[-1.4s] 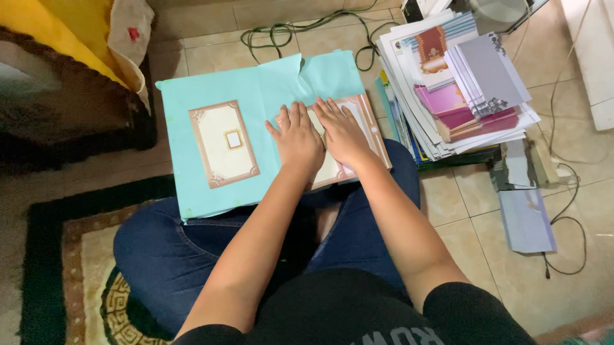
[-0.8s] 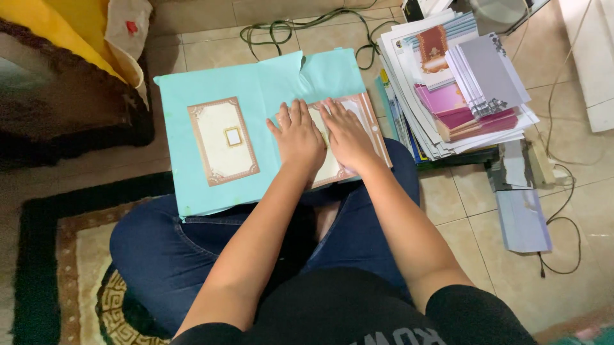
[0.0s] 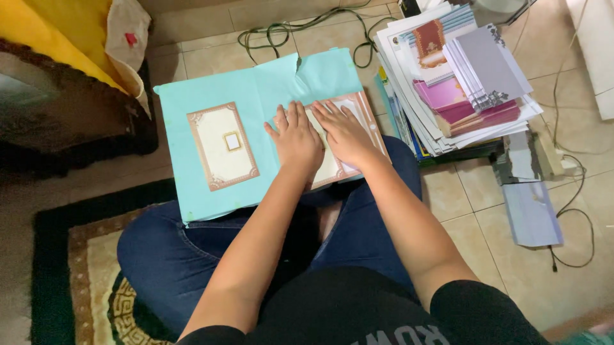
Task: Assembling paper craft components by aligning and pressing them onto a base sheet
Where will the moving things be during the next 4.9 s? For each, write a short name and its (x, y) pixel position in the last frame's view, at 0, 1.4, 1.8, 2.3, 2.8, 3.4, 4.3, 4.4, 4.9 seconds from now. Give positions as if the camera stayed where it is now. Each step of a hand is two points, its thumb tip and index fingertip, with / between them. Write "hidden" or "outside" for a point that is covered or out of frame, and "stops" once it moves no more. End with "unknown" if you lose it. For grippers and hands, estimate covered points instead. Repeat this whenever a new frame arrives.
left hand: (307, 125)/(299, 105) (320, 127)/(316, 105) (315, 125)/(309, 105) (314, 126)/(307, 105) (314, 125)/(307, 104) (313, 124)/(307, 104) (315, 126)/(312, 104) stops
right hand: (330, 132)/(311, 110) (336, 152)/(324, 128) (333, 142)/(319, 119) (330, 133)/(312, 111) (332, 140)/(317, 116) (331, 140)/(320, 115) (330, 140)/(316, 116) (336, 151)/(321, 128) (329, 133)/(319, 108)

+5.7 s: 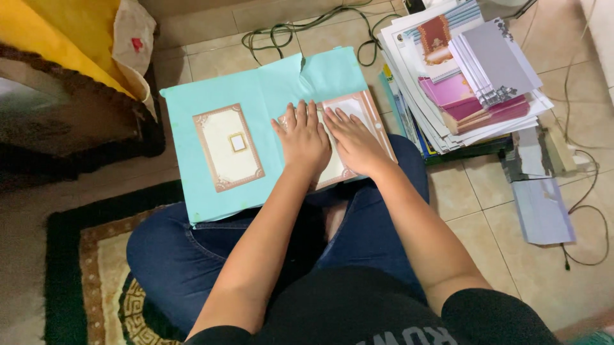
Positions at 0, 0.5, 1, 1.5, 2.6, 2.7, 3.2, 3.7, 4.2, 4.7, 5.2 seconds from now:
cream card with ornate brown border: (313, 148) (313, 147) (312, 146) (312, 147) (312, 146) (312, 147) (310, 149) (307, 145) (245, 135) (231, 146) (233, 149)
left hand: (320, 126)/(312, 105) (321, 127)/(312, 105) (320, 126)/(310, 104) (318, 126)/(310, 104) (316, 127)/(309, 105) (316, 127)/(309, 105) (325, 140)/(316, 116) (344, 185)/(342, 154) (261, 169)/(275, 147) (261, 177)/(263, 158) (188, 159)/(162, 157)
right hand: (339, 139)/(322, 117) (334, 130)/(318, 108) (342, 153)/(331, 128) (341, 151)/(326, 130) (334, 133)/(315, 113) (334, 132)/(315, 112) (337, 140)/(319, 119) (333, 121)/(325, 99) (327, 123)/(326, 105) (322, 130)/(323, 109) (365, 119)/(378, 104)

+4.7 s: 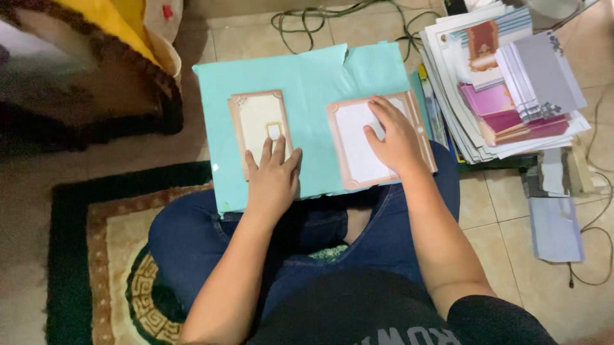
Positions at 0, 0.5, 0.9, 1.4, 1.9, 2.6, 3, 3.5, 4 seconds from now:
cream card with ornate brown border: (379, 140) (379, 140) (379, 140) (379, 140) (379, 140) (379, 140) (380, 133) (384, 133) (391, 132)
left hand: (297, 170)/(300, 150) (218, 143)/(189, 137) (217, 152)/(205, 150) (216, 149)/(205, 146) (213, 150)/(204, 148) (410, 135)/(403, 112) (394, 138)/(391, 114) (390, 139)/(374, 110) (383, 137)/(380, 114)
right hand: (365, 128)/(369, 106) (408, 121)/(423, 106) (416, 125)/(417, 127) (416, 122)/(422, 117) (417, 124)/(423, 113) (415, 117)/(419, 107) (414, 125)/(422, 118) (419, 131)/(424, 121) (424, 142)/(433, 118)

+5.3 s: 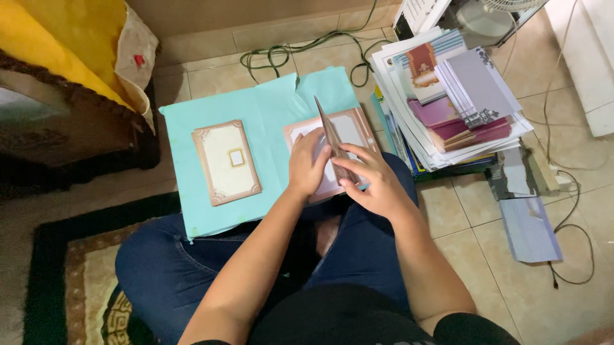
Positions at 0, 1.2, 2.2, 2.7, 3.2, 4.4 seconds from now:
cream card with ornate brown border: (327, 156) (308, 162) stops
left hand: (330, 146)/(328, 131) (317, 142)/(312, 122) stops
right hand: (343, 179)/(334, 161) (336, 165)/(323, 141) (336, 158)/(321, 135) (337, 161)/(322, 140) (333, 151)/(319, 128) (334, 144)/(318, 123)

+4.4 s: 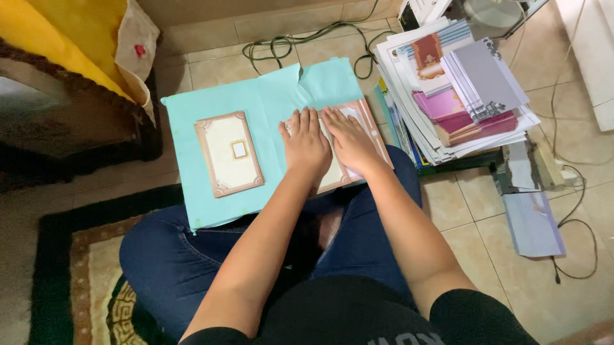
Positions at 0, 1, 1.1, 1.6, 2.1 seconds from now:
right hand: (337, 137)/(321, 116) (339, 152)/(325, 128) (342, 167)/(327, 143) (334, 145)/(322, 121) (337, 142)/(323, 119)

